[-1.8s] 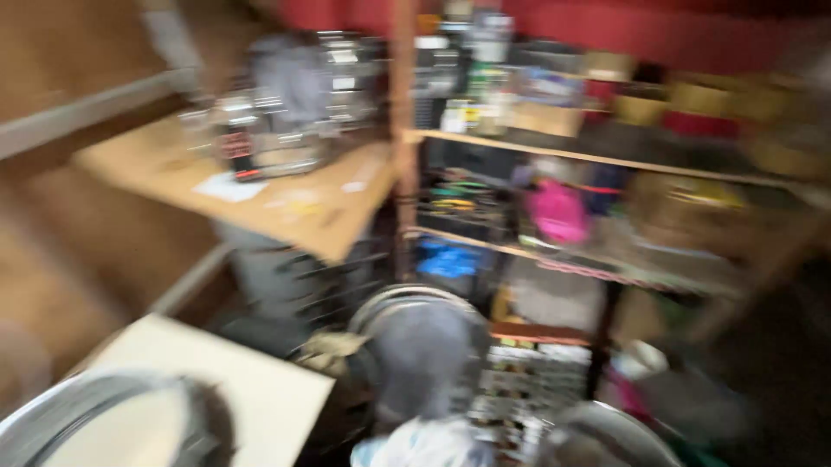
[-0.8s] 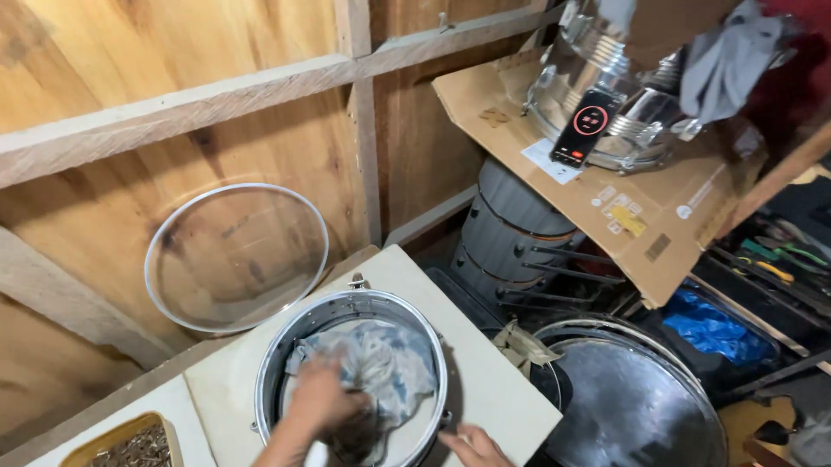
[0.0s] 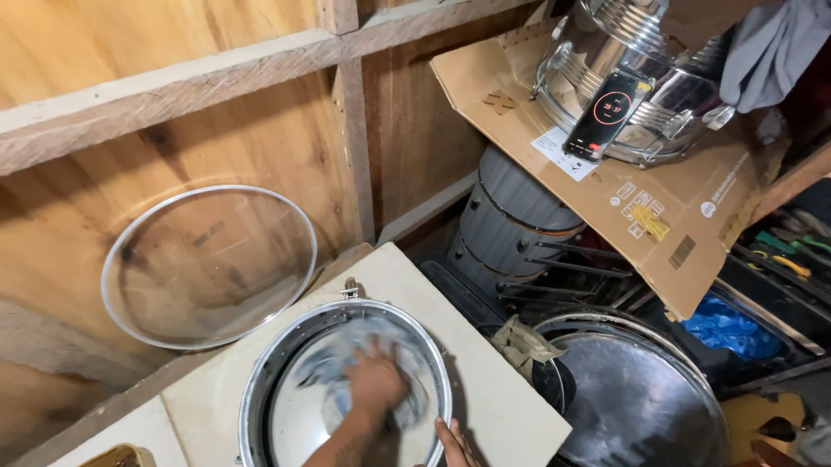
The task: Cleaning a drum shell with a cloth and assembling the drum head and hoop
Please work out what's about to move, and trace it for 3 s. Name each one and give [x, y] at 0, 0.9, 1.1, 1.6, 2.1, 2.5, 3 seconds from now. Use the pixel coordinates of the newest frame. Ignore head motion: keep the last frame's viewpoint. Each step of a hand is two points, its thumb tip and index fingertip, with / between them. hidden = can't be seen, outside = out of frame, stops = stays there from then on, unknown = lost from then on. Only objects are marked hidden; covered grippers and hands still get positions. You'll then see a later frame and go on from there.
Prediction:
blue-and-white cloth: [364, 372] [318, 381] [312, 400] [396, 418] [333, 369] [383, 429] [312, 379]
left hand: [403, 375]/[393, 342] [329, 391]/[321, 359] [333, 417]/[301, 394] [401, 404]/[397, 397] [360, 344]/[327, 345] outside/[392, 439] [318, 358]/[310, 355]
right hand: [416, 463]/[436, 421] outside/[419, 437] outside/[425, 433] outside/[437, 422] outside/[419, 453] outside/[431, 422] outside/[431, 420]

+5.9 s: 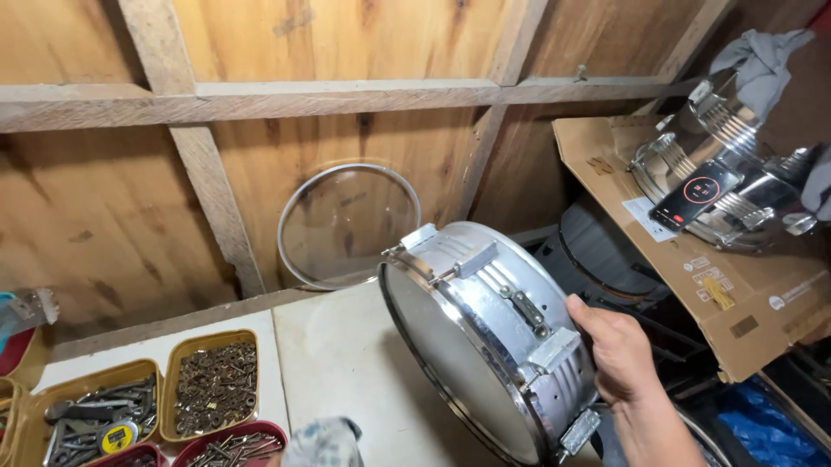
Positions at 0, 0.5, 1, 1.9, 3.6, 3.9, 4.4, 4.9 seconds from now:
blue-and-white cloth: hidden [417, 342] [436, 402] [349, 420] [456, 387] [451, 371] [427, 366] [427, 364]
metal snare drum shell: [491, 344] [480, 346] [496, 340] [473, 360] [451, 370] stops
right hand: [571, 298]/[563, 315] [567, 312]/[558, 336] [597, 309]/[584, 323] [487, 320]/[500, 339] [477, 345]/[440, 348] [450, 340]/[449, 340] [371, 372]/[371, 368] [367, 394]/[355, 380]

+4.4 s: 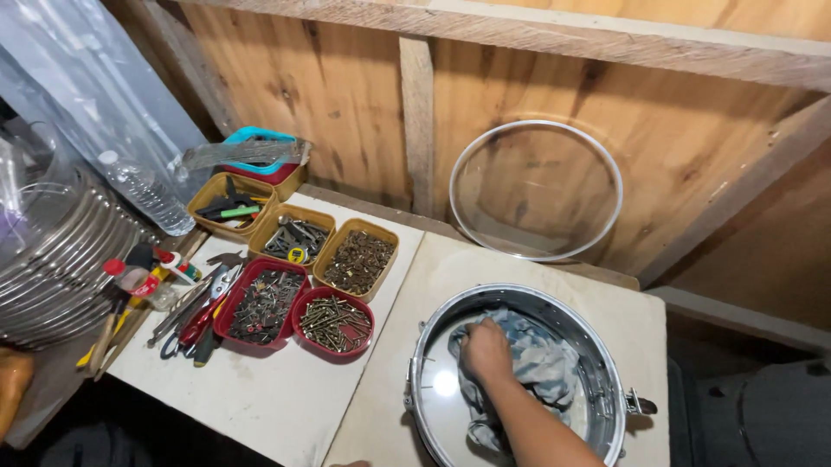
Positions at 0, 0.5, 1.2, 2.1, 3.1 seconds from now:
blue-and-white cloth: [522, 374] [524, 371] [515, 390] [534, 397] [514, 385]
metal snare drum shell: [517, 383] [517, 386] [518, 390] [518, 399] [529, 404]
right hand: [466, 337]/[470, 335] [452, 353]/[451, 334] [460, 445]/[440, 444] [534, 448]/[512, 375] [475, 451]/[473, 398]

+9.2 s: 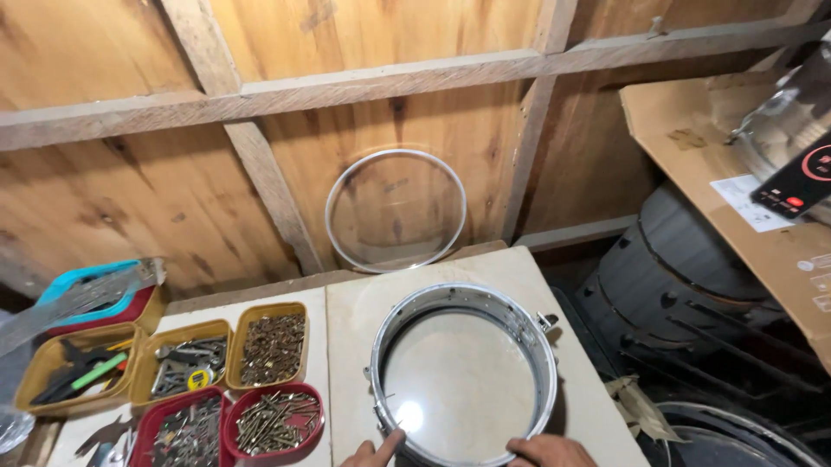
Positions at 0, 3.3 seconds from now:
metal snare drum shell: [464, 376] [458, 350]
clear drum head: [396, 211] [412, 235]
left hand: [404, 461]/[405, 428] [308, 229]/[300, 224]
right hand: [512, 463]/[509, 444] [579, 361]/[567, 356]

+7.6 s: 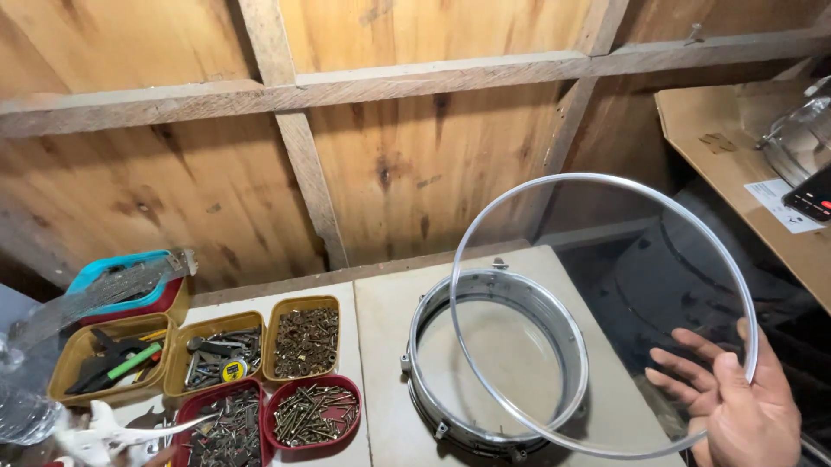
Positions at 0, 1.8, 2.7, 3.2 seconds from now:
clear drum head: [604, 315] [599, 360] [555, 354] [536, 350]
right hand: [727, 356]/[739, 319] [727, 389]/[727, 349] [653, 342]/[644, 304] [636, 335]/[628, 297]

